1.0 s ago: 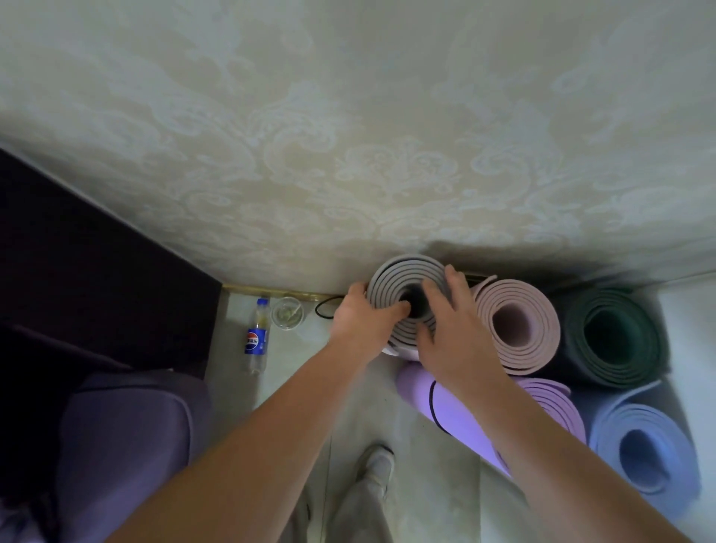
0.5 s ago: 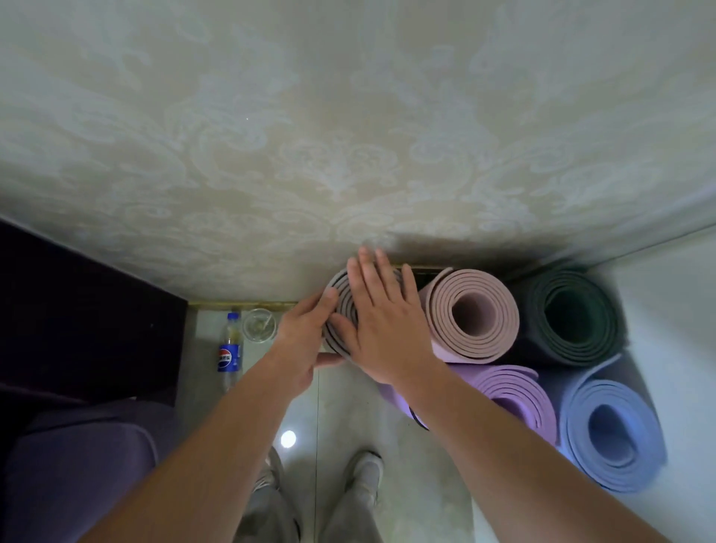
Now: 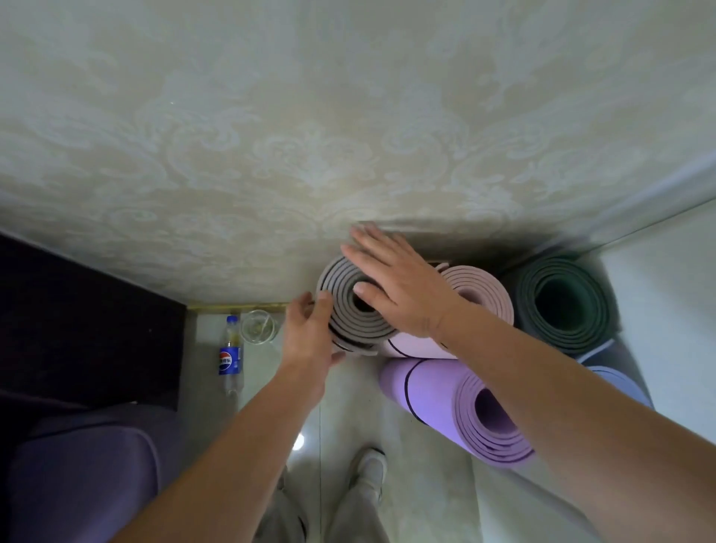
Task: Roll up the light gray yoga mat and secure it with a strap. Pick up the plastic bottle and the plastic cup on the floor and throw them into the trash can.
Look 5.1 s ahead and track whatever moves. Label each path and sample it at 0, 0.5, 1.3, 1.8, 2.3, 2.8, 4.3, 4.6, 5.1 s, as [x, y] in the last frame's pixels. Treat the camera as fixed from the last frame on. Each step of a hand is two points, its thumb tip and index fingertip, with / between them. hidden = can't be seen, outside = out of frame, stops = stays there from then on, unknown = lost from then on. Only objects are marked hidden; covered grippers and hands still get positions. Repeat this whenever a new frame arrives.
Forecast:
light gray rolled yoga mat: [358, 301] [369, 314] [431, 296] [431, 296] [431, 296] [431, 296] hidden hidden hidden
plastic Pepsi bottle with blue label: [230, 356] [230, 356] [230, 356] [230, 350] [235, 364] [104, 437] hidden hidden hidden
clear plastic cup with straw: [258, 327] [258, 327] [258, 327] [247, 324] [257, 340] [134, 415] hidden hidden hidden
left hand: [323, 292]/[315, 292] [326, 292]/[310, 293] [222, 437]/[218, 436] [243, 363]/[218, 355] [252, 368]/[236, 372] [137, 457]/[109, 442] unknown
right hand: [356, 282]/[346, 242] [395, 280]/[387, 253] [265, 414]/[272, 385] [238, 344]/[259, 298] [244, 358]/[269, 305] [103, 461]/[168, 322] unknown

